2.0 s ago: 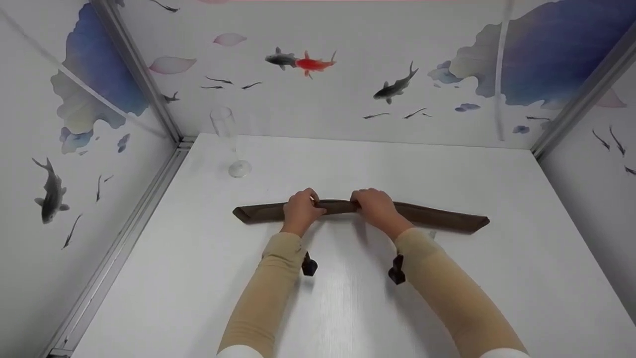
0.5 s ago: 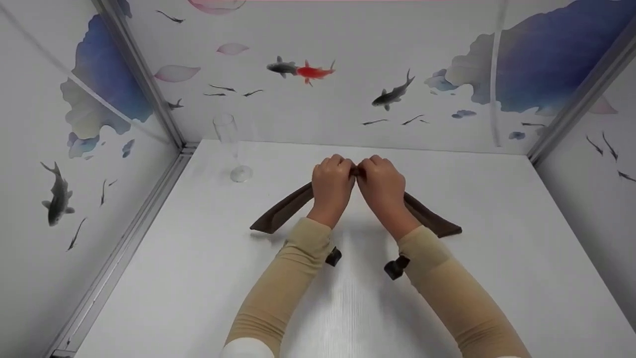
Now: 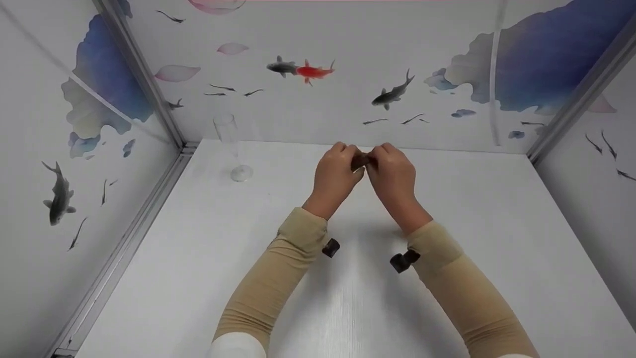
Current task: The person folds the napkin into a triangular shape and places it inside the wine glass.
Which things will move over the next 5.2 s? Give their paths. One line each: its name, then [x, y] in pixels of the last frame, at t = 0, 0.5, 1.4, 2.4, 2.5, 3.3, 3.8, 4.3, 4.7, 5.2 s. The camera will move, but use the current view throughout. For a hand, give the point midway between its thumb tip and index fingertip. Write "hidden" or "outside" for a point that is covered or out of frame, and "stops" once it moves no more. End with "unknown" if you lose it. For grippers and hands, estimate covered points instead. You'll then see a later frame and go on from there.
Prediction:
brown cloth napkin: [364, 159] [369, 150] [372, 175] [373, 177] [372, 178] [372, 183] [375, 183] [375, 179] [372, 177] [369, 177]
left hand: [366, 164] [367, 149] [378, 155] [379, 156] [379, 157] [377, 159] [377, 164] stops
right hand: [373, 160] [384, 149] [394, 144] [391, 143] [389, 141] [384, 144] [377, 144] [381, 146] [382, 168] [372, 178]

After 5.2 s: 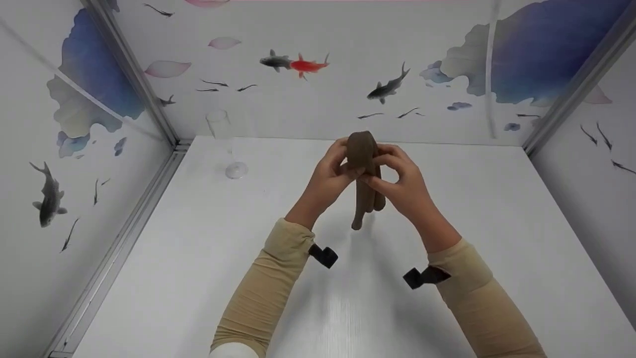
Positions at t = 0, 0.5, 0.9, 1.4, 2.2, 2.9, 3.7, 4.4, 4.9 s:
brown cloth napkin: [365, 172] [363, 174] [364, 175] [372, 176] [376, 171] [374, 170] [378, 168] [380, 160] [385, 159]
clear wine glass: [227, 144] [227, 144] [227, 144] [227, 144] [227, 144] [227, 140] [231, 140] [252, 155] [277, 165]
left hand: [369, 159] [368, 158] [365, 158] [328, 160] [240, 144] [225, 130] [229, 126] [251, 137] [279, 145]
right hand: [368, 174] [366, 180] [368, 183] [375, 178] [379, 172] [376, 173] [380, 171] [382, 162] [389, 160]

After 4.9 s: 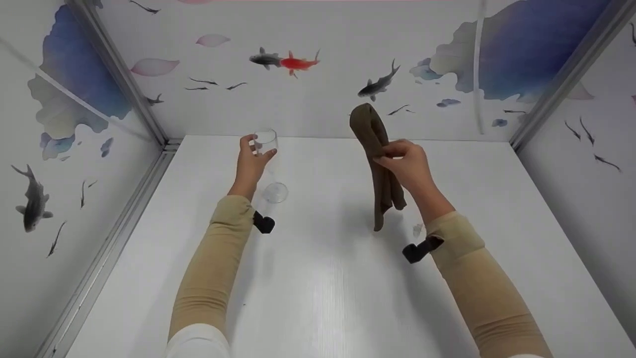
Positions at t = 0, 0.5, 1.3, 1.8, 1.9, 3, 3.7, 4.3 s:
brown cloth napkin: [377, 156] [383, 155] [391, 155] [395, 151] [394, 150] [386, 137] [384, 127] [383, 122]
clear wine glass: [269, 164] [297, 173] [337, 193] [344, 196] stops
left hand: [271, 144] [301, 153] [341, 173] [348, 176] [346, 172] [349, 140] stops
right hand: [380, 158] [387, 157] [396, 156] [402, 151] [403, 150] [392, 136] [391, 124] [382, 123]

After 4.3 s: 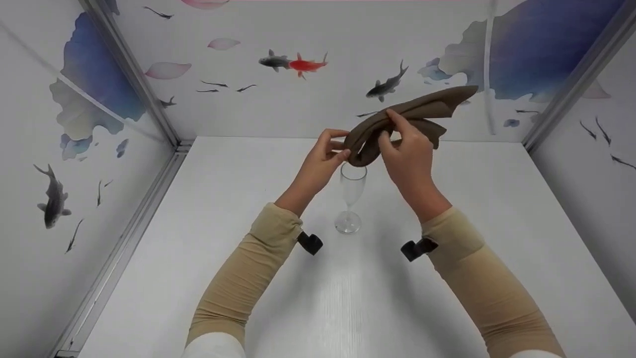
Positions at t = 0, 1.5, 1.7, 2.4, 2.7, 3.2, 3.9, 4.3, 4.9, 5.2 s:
brown cloth napkin: [390, 122] [372, 114] [372, 117] [370, 123] [370, 127] [372, 128] [369, 119] [367, 123] [366, 128] [369, 122]
left hand: [356, 144] [350, 164] [349, 167] [359, 181] stops
right hand: [389, 123] [361, 145] [358, 148] [356, 152] [356, 156] [356, 150] [354, 160] [353, 165] [351, 167] [355, 155]

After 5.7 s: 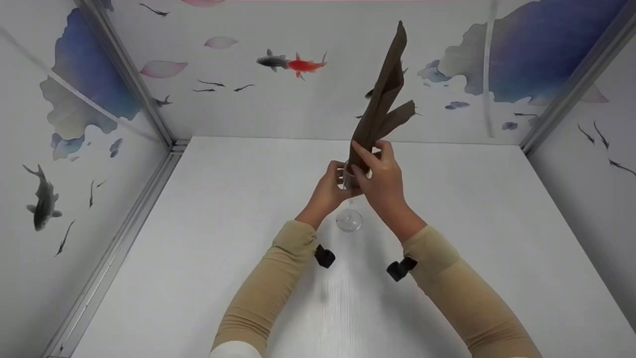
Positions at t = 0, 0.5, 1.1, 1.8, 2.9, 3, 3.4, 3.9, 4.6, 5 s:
brown cloth napkin: [372, 120] [368, 123] [364, 125] [358, 128] [367, 120] [367, 121] [368, 122] [359, 123] stops

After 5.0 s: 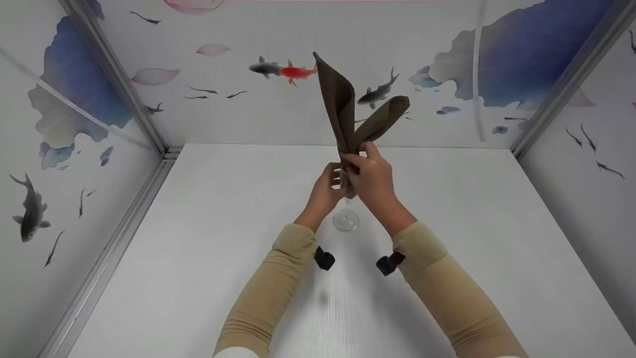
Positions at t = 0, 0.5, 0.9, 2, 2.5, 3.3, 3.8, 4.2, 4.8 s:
brown cloth napkin: [350, 131] [352, 129] [355, 128] [354, 126] [361, 126] [372, 128] [373, 128] [371, 127] [342, 130]
right hand: [348, 161] [349, 161] [351, 160] [360, 153] [370, 157] [370, 164] [369, 163] [364, 163] [356, 165]

